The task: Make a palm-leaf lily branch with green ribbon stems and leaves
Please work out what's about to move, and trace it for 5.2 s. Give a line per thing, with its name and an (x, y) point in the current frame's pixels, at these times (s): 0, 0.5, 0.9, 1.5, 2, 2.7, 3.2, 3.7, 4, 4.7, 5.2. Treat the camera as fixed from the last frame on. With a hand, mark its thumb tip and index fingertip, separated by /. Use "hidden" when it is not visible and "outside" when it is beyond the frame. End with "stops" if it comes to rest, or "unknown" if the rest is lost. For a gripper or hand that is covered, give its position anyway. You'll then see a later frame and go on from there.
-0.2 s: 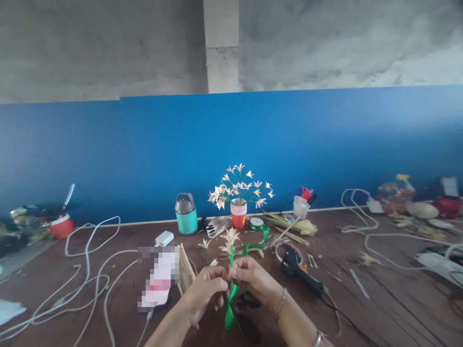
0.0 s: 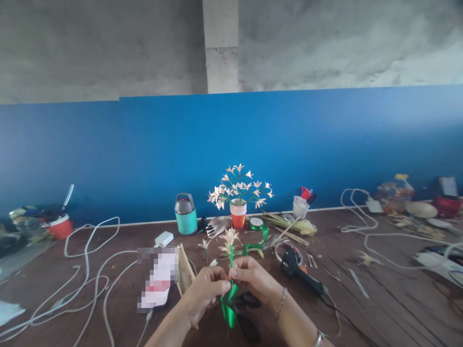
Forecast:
palm-leaf lily branch with green stem: (231, 252) (230, 252) (230, 251) (204, 233) (205, 235) (219, 243) (218, 245) (223, 248) (218, 244) (223, 248) (224, 248)
green satin ribbon: (229, 311) (228, 305) (227, 304) (211, 280) (212, 278) (222, 286) (223, 288) (224, 298) (227, 291) (225, 300) (225, 301)
single palm-leaf lily on thin stem: (205, 246) (205, 246) (205, 246) hidden hidden (225, 239) (222, 243) (226, 244) (223, 241) (228, 247) (229, 249)
left hand: (231, 286)/(223, 288) (230, 281)/(221, 285) (231, 281)/(222, 283) (206, 252)/(197, 262) (208, 251)/(199, 262) (220, 264)/(214, 269) (222, 268)/(216, 273) (222, 275)/(217, 276) (221, 267)/(215, 274) (223, 277)/(218, 278) (223, 278)/(218, 280)
right hand: (230, 272)/(235, 281) (227, 271)/(238, 277) (225, 266)/(234, 278) (205, 248)/(208, 246) (207, 247)/(208, 248) (222, 247)/(227, 259) (220, 253)/(225, 259) (222, 269)/(225, 268) (221, 263)/(228, 265) (223, 271)/(224, 269) (223, 269)/(231, 271)

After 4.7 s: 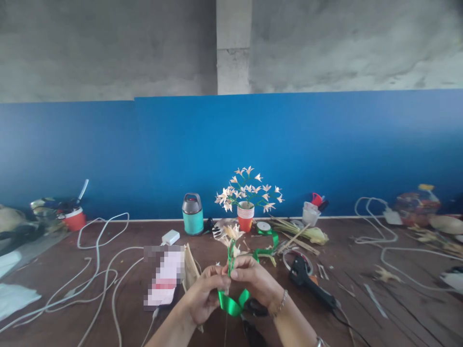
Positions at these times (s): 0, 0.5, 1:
right hand: (230, 276)/(231, 274) (231, 274)/(238, 276) (232, 272)/(242, 277)

